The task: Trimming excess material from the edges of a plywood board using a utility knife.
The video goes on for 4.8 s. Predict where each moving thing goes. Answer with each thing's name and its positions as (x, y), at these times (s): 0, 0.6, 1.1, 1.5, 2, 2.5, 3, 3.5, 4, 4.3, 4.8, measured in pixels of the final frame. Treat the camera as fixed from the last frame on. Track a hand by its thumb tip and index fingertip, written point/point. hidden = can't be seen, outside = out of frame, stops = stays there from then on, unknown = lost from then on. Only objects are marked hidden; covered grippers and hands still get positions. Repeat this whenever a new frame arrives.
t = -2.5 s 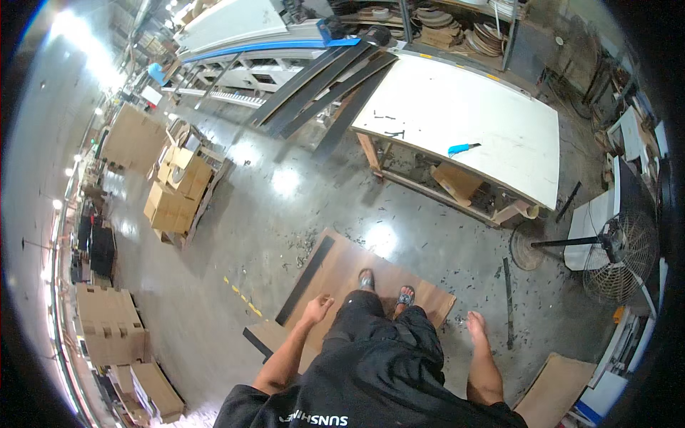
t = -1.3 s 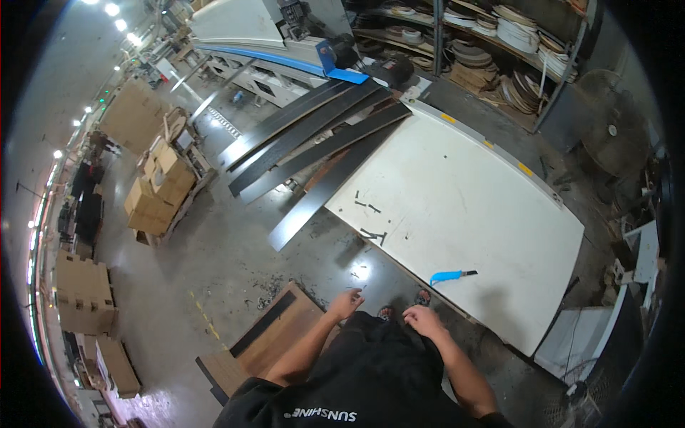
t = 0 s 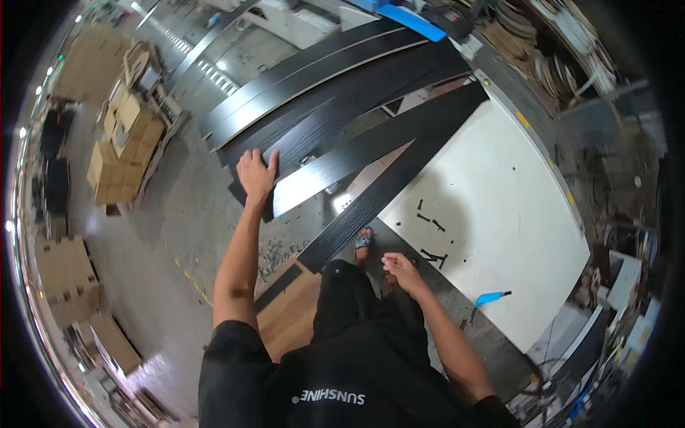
stack of black laminated boards: (387, 186) (416, 171) (410, 169) (420, 172) stops
black laminated board: (369, 146) (398, 150) hidden hidden hidden hidden hidden hidden hidden hidden hidden
black laminated board: (348, 105) (348, 105) (348, 105) (374, 111) (407, 147) hidden hidden hidden hidden hidden hidden
black laminated board: hidden hidden hidden hidden (374, 91) (374, 91) (396, 113) (430, 162) hidden hidden hidden
left hand: (276, 152)/(261, 151) (312, 202)/(304, 215) (315, 208)/(301, 190) (318, 175)/(301, 139) (346, 220)/(330, 194) (331, 183)/(306, 151) (324, 175)/(311, 138) (357, 234)/(339, 199) (305, 130)/(282, 102) (308, 138)/(286, 105) (309, 144)/(301, 111)
right hand: (386, 263)/(384, 261) (372, 212)/(367, 217) (364, 217)/(374, 220) (368, 214)/(374, 218) (370, 215)/(371, 219) (371, 215)/(370, 218) (367, 214)/(371, 217) (380, 216)/(378, 222) (366, 218)/(370, 218) stops

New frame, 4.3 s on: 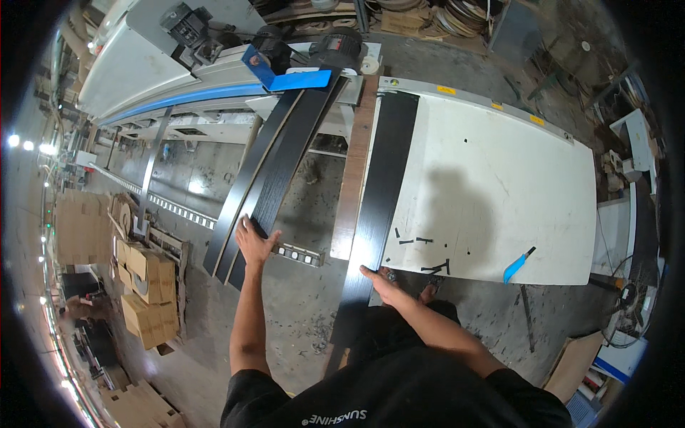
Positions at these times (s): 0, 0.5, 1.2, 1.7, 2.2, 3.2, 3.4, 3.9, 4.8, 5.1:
stack of black laminated boards: (379, 209) (377, 208) (380, 208) (375, 209) (372, 211) (382, 224) (390, 229) (529, 229) (563, 251) (566, 245)
black laminated board: (278, 177) (283, 181) (299, 175) (332, 189) hidden hidden hidden hidden hidden hidden
left hand: (277, 231)/(245, 215) (281, 236)/(258, 214) (288, 235)/(263, 214) (327, 255)/(296, 240) (365, 278)/(336, 264) (366, 323)/(355, 306) (384, 339)/(366, 324) (527, 287)/(515, 281) (550, 216)/(541, 221) (550, 217)/(545, 218)
right hand: (360, 268)/(367, 264) (359, 268)/(366, 265) (359, 267)/(365, 263) (359, 266)/(366, 267) (375, 261)/(367, 262) (368, 286)/(364, 283) (385, 303)/(378, 296) (529, 254)/(519, 253) (581, 299)/(573, 289) (592, 300)/(585, 281)

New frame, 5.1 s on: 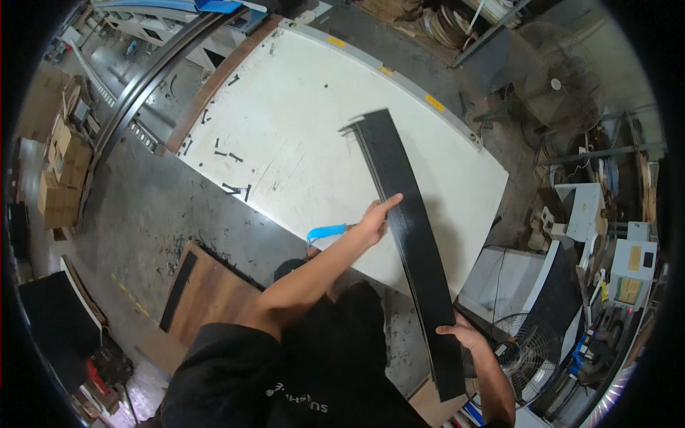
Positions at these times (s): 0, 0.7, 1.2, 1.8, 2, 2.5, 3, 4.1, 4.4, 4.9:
stack of black laminated boards: (417, 244) (393, 282) (405, 274) (412, 276) (413, 276) (412, 275) (407, 259) (408, 273) (404, 277) (416, 260)
left hand: (399, 197)/(400, 203) (352, 308)/(345, 283) (305, 309)/(283, 300) (285, 293)/(284, 271) (282, 292)/(285, 268) (292, 294)/(296, 269) (304, 282)/(304, 261) (317, 303)/(294, 271) (315, 300)/(303, 266) (347, 280)/(340, 252)
right hand: (436, 331)/(440, 306) (464, 283)/(461, 256) (466, 274)/(469, 251) (466, 275)/(474, 247) (468, 273)/(479, 244) (479, 262)/(496, 236) (519, 236)/(516, 231) (501, 238)/(517, 221) (412, 287)/(409, 256) (436, 262)/(433, 235)

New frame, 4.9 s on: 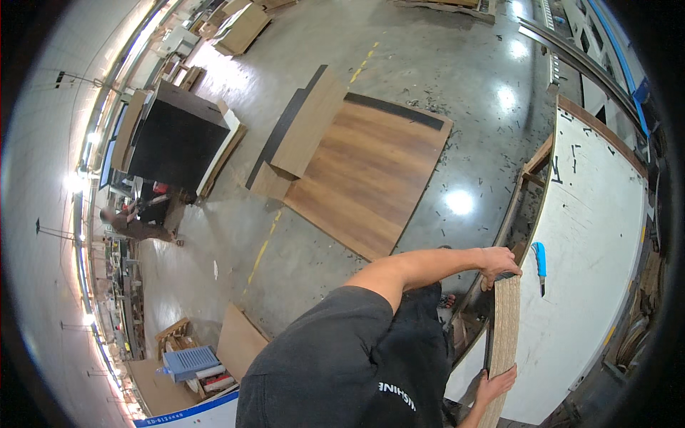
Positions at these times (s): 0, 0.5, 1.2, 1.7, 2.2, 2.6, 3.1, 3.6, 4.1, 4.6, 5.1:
blue utility knife: (541, 265) (541, 265) (541, 265) (541, 265) (538, 266) (537, 273) (501, 258) (513, 263) (518, 271) (496, 270) (508, 268)
stack of black laminated boards: (503, 353) (502, 358) (503, 362) (506, 358) (501, 363) (503, 366) (501, 364) (497, 366) (501, 367) stops
left hand: (488, 288)/(518, 277) (487, 291)/(516, 280) (485, 304)/(518, 278) (503, 294)/(514, 277) (534, 258)/(547, 246) (526, 272)/(531, 264) (504, 255)/(507, 257) (512, 265)/(510, 257) (514, 266)/(513, 262) (488, 273)/(489, 263) (503, 272)/(505, 261)
right hand: (486, 374)/(518, 364) (490, 325)/(522, 320) (489, 311)/(520, 307) (488, 313)/(519, 307) (482, 309)/(511, 307) stops

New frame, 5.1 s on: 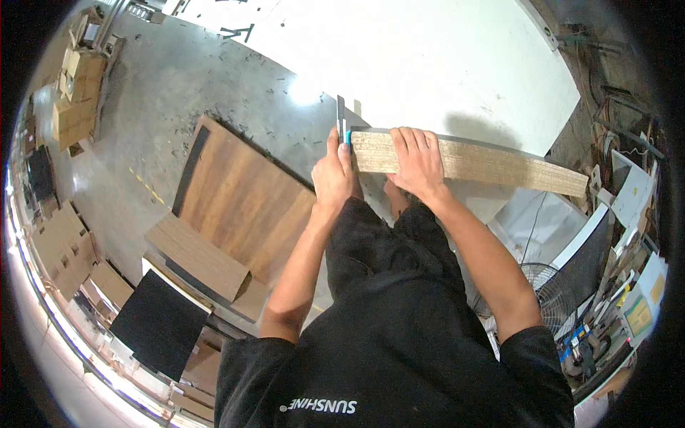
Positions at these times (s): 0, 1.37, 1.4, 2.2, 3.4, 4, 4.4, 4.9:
blue utility knife: (344, 131) (341, 167) (341, 166) (343, 148) (338, 35) stops
stack of black laminated boards: (471, 160) (472, 161) (472, 162) (472, 163) (473, 164) (478, 166) (488, 164) (484, 168)
left hand: (344, 144)/(335, 130) (341, 181)/(340, 157) (341, 179)/(341, 155) (338, 160)/(341, 135) (383, 160)/(356, 118) (393, 171)/(362, 112) (367, 161)/(362, 120) (343, 168)/(330, 127)
right hand: (392, 171)/(395, 129) (392, 167)/(397, 129) (392, 167)/(396, 129) (393, 169)/(396, 131) (403, 165)/(406, 129) (403, 156)/(406, 120) (448, 169)/(470, 131) (550, 207)/(537, 179)

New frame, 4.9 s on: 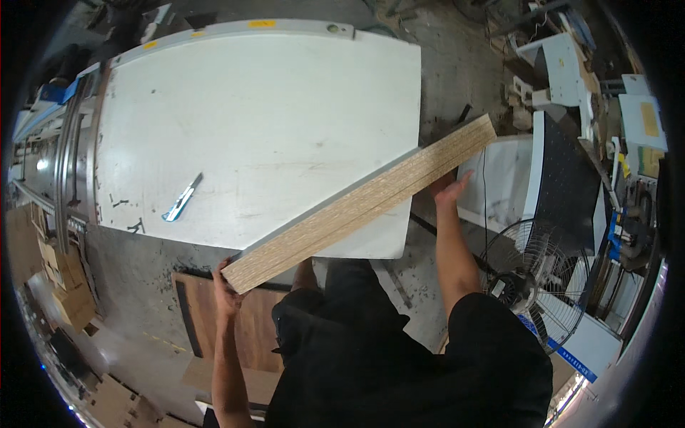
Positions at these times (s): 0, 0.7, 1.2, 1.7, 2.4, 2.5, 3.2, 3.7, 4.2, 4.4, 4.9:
blue utility knife: (183, 199) (183, 199) (183, 199) (183, 199) (183, 199) (183, 199) (183, 197) (230, 285) (227, 265) (229, 271) (220, 257)
stack of black laminated boards: (366, 204) (360, 226) (352, 203) (352, 192) (337, 217) (338, 216) (333, 221) (343, 217) stops
left hand: (252, 285)/(227, 260) (237, 299)/(244, 290) (237, 249)/(260, 261) (228, 265)/(229, 246) (223, 283)/(227, 253) (223, 283)/(227, 253) (192, 207)/(173, 196) (217, 276)/(225, 262) (218, 264)/(229, 249) (217, 266)/(227, 250) (223, 264)/(225, 258)
right hand: (474, 172)/(444, 156) (471, 150)/(457, 152) (453, 128)/(453, 125) (451, 110)/(453, 120) (361, 217)/(347, 177) (360, 216)/(347, 176) (311, 262)/(286, 219) (284, 268)/(266, 236) (276, 273)/(257, 235) (279, 273)/(259, 236) (283, 270)/(261, 238)

